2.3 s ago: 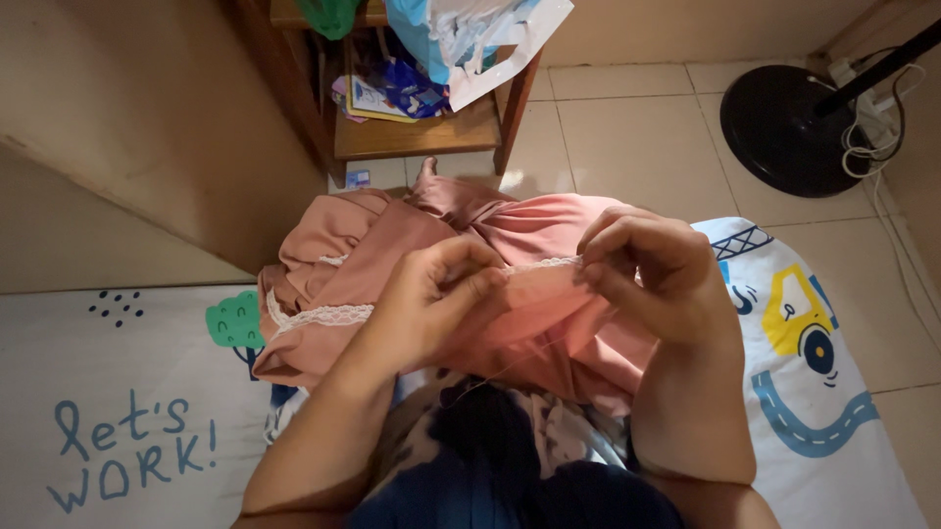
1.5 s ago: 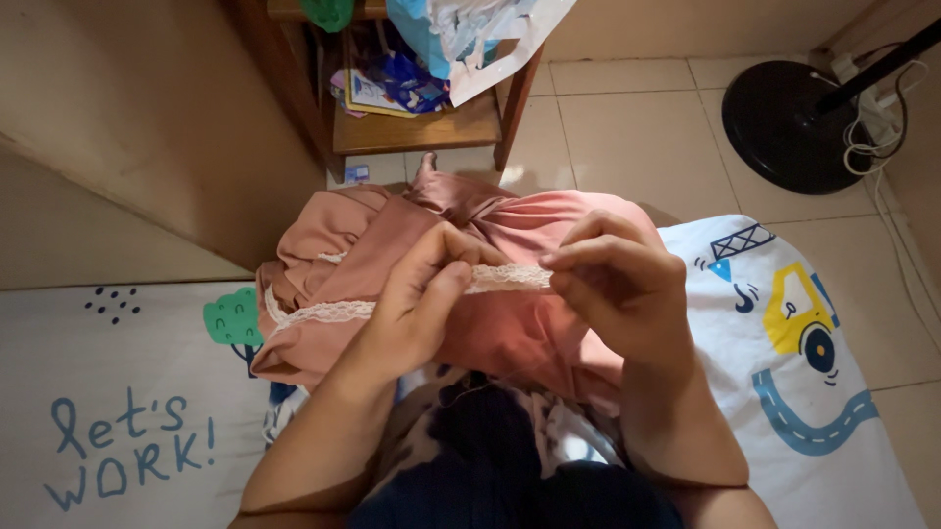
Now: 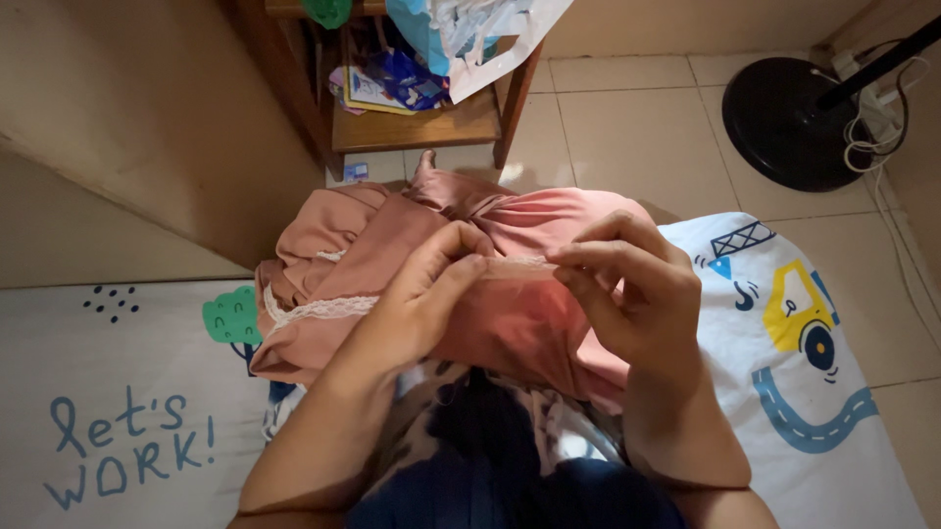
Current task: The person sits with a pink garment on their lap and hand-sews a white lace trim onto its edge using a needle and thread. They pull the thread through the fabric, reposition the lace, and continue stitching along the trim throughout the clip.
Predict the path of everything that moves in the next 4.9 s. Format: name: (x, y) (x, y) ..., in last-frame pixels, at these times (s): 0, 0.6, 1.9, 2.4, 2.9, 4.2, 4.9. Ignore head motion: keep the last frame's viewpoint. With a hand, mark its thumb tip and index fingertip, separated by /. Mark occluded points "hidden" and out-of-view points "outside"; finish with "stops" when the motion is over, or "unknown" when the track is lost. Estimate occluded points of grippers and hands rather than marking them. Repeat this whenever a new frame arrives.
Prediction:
pink garment with white lace trim: (488, 303) (491, 314) (496, 317) (492, 314) (497, 315) (496, 327) (496, 312)
sewing needle with thread: (541, 264) (533, 281) (531, 278) (534, 302) (529, 280) (534, 307) (529, 272)
left hand: (479, 263)/(489, 260) (508, 284)/(515, 280) (508, 282)/(513, 277) (505, 309)/(523, 298) (501, 288)/(514, 280) (512, 305)/(525, 296) (500, 278)/(492, 266)
right hand: (557, 265)/(560, 252) (555, 282)/(560, 267) (552, 289)/(550, 272) (547, 304)/(550, 295) (544, 281)/(546, 270) (543, 294)/(549, 281) (555, 265)/(541, 261)

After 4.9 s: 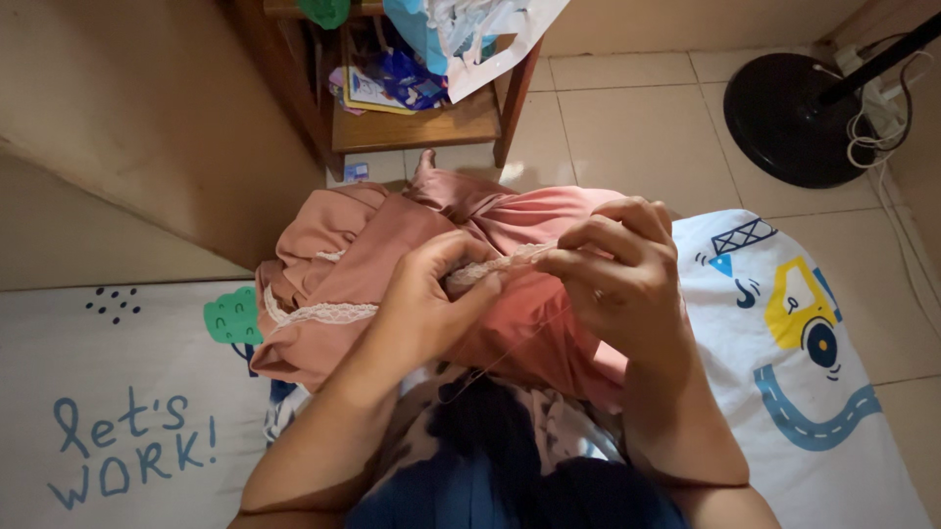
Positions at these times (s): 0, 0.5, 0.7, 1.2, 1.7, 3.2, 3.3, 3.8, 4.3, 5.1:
pink garment with white lace trim: (497, 312) (497, 311) (497, 315) (500, 326) (500, 327) (473, 287) stops
sewing needle with thread: (529, 270) (541, 276) (541, 279) (538, 299) (537, 309) (493, 295) (509, 324) (517, 330) (488, 254) (493, 330)
left hand: (501, 278)/(492, 265) (500, 284)/(503, 272) (502, 291)/(517, 280) (505, 304)/(519, 293) (513, 304)/(523, 296) (468, 228)/(475, 224) (457, 221)/(467, 216) (449, 218)/(457, 212) (471, 229)/(482, 229) (454, 217)/(462, 212)
right hand: (555, 264)/(541, 260) (553, 269)/(555, 262) (546, 276)/(559, 262) (545, 290)/(556, 275) (554, 289)/(551, 282) (527, 366)/(527, 370) (561, 396)/(571, 403) (577, 283)/(579, 251) (488, 253)/(502, 237) (585, 515)/(581, 503)

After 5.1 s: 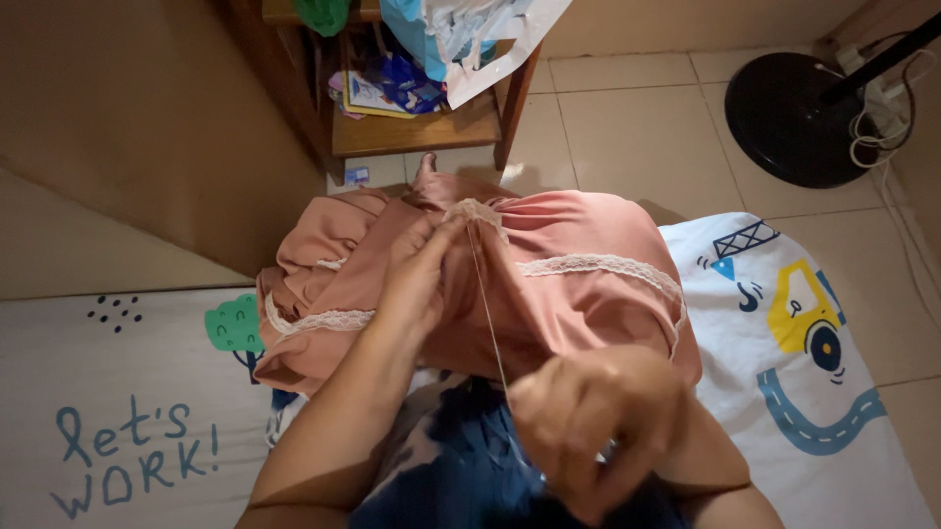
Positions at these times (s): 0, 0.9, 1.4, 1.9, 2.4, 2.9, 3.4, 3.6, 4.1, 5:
sewing needle with thread: (494, 335) (487, 260) (489, 262) (472, 331) (475, 350) hidden hidden hidden hidden (570, 245)
left hand: (454, 221)/(463, 216) (464, 228)/(473, 225) (461, 226)/(472, 214) (457, 219)/(467, 212) (455, 223)/(470, 208) (471, 235)/(478, 232) (460, 240)/(464, 233) (460, 239)/(462, 229) (441, 240)/(441, 236) (485, 268)/(488, 260)
right hand: (588, 521)/(583, 509) (496, 274)/(500, 264) (497, 278)/(500, 270) (487, 404)/(484, 406) (507, 473)/(502, 452) (546, 245)/(520, 245) (589, 225)/(585, 230) (588, 229)/(586, 233) (582, 245)/(578, 230) (617, 207)/(636, 190)

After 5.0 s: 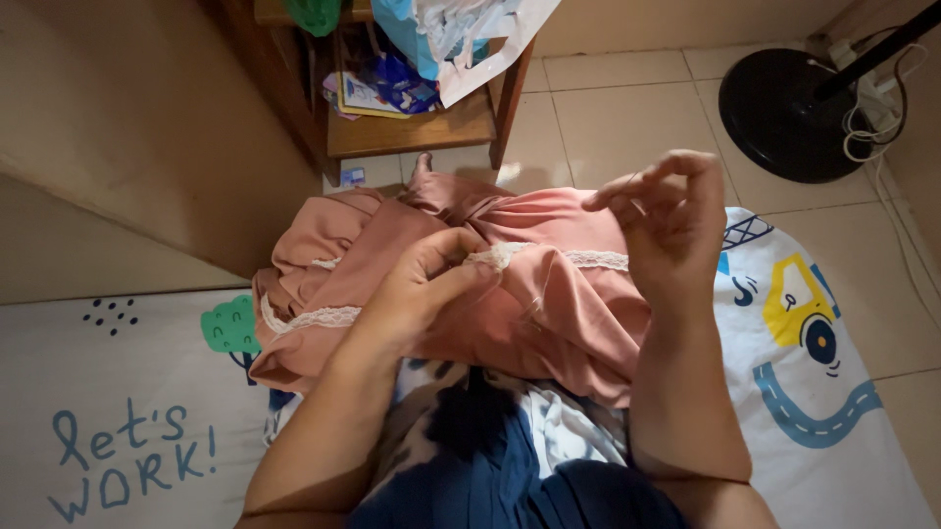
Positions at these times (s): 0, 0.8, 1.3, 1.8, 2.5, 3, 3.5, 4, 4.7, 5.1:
sewing needle with thread: (566, 242) hidden hidden hidden hidden hidden hidden hidden hidden (530, 241)
left hand: (482, 267)/(485, 259) (477, 275)/(482, 265) (485, 281)/(480, 262) (473, 264)/(468, 258) (444, 241)/(467, 247) (488, 263)/(492, 262) (484, 280)/(479, 277) (471, 254)/(447, 245) (486, 274)/(490, 240) (470, 243)/(479, 242)
right hand: (613, 205)/(632, 186) (509, 284)/(514, 280) (562, 240)/(559, 242) (566, 241)/(559, 240) (569, 239)/(562, 238) (550, 269)/(549, 267) (577, 244)/(572, 245) (568, 242)/(565, 236) (558, 239)/(551, 232) (542, 236)/(541, 228)

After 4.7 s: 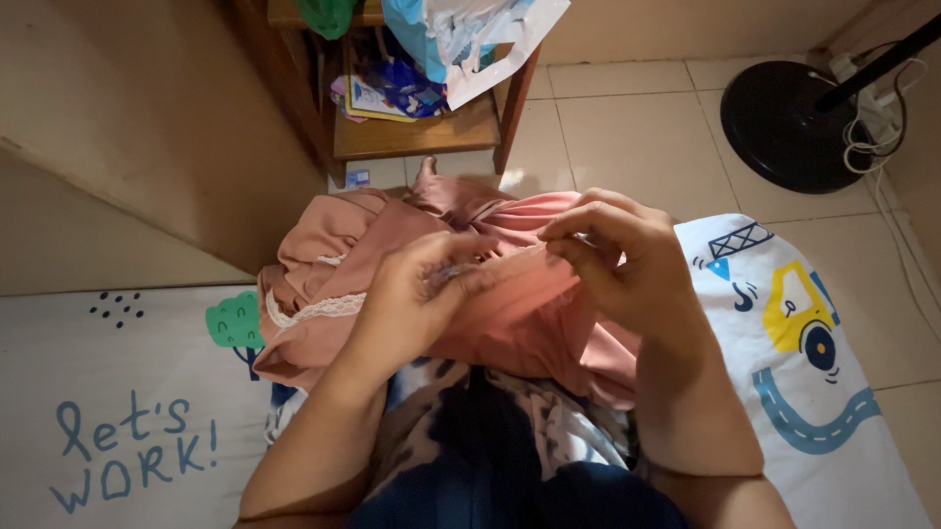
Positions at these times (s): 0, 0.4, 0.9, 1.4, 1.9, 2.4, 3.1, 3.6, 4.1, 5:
sewing needle with thread: hidden (532, 244) (526, 245) (522, 242) (509, 248) (507, 259) (515, 251) (515, 252) (515, 254) (521, 258)
left hand: (488, 275)/(493, 243) (472, 245)/(481, 244) (481, 264)/(481, 261) (490, 247)/(482, 243) (476, 243)/(464, 250) (477, 245)/(462, 251) (479, 241)/(478, 244) (484, 246)/(474, 253) (486, 253)/(478, 251) (487, 255)/(477, 257)
right hand: (560, 242)/(552, 235) (544, 240)/(542, 231) (541, 248)/(540, 233) (536, 240)/(533, 234) (529, 249)/(519, 237) (527, 257)/(522, 246) (529, 253)/(521, 245) (529, 254)/(528, 245) stops

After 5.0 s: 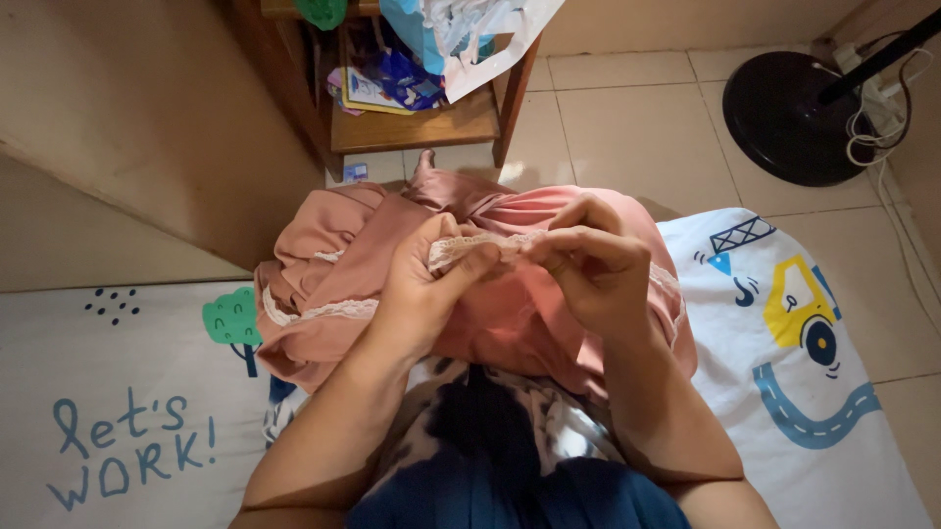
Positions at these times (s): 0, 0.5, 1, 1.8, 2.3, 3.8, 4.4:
sewing needle with thread: (520, 253) (521, 253) (521, 246) (521, 249) (527, 261) (502, 253) (484, 316)
left hand: (486, 250)/(476, 251) (488, 251)/(484, 247) (486, 246)/(485, 242) (492, 250)/(476, 248) (500, 267)/(465, 253) (485, 249)/(458, 239) (462, 225)/(465, 215)
right hand: (532, 251)/(532, 244) (531, 254)/(531, 240) (545, 249)/(534, 238) (547, 254)/(532, 244) (538, 255)/(541, 245) (513, 264)/(516, 246) (539, 391)/(547, 396)

